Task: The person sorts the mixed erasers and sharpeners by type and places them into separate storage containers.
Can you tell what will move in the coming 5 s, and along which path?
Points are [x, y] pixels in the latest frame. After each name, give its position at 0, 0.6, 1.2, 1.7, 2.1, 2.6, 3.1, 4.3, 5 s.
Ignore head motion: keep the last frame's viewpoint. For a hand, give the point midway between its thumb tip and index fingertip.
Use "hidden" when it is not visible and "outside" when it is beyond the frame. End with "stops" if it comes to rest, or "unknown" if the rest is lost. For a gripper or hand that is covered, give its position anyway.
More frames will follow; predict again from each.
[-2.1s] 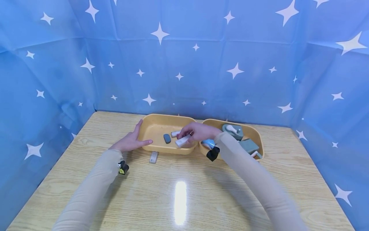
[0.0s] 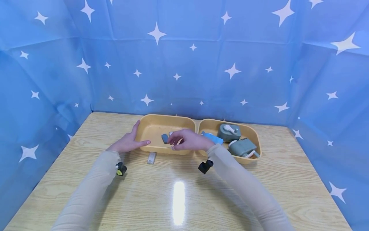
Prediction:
white eraser in gray printed sleeve: [152, 158] [152, 158] [152, 158] [152, 158] [152, 158] [151, 160] [154, 165] [154, 168] [156, 171]
right hand: [174, 147] [170, 154] [166, 160] [159, 162] [155, 162] [153, 163] [154, 166] [156, 172] [158, 172]

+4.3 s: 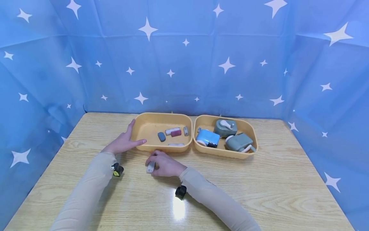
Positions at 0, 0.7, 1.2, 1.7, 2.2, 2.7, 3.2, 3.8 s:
white eraser in gray printed sleeve: [151, 167] [153, 170] [154, 171] [156, 167] [163, 161] [165, 150] [167, 143] [167, 138]
right hand: [153, 171] [155, 171] [156, 172] [159, 169] [165, 162] [168, 152] [169, 144] [170, 138]

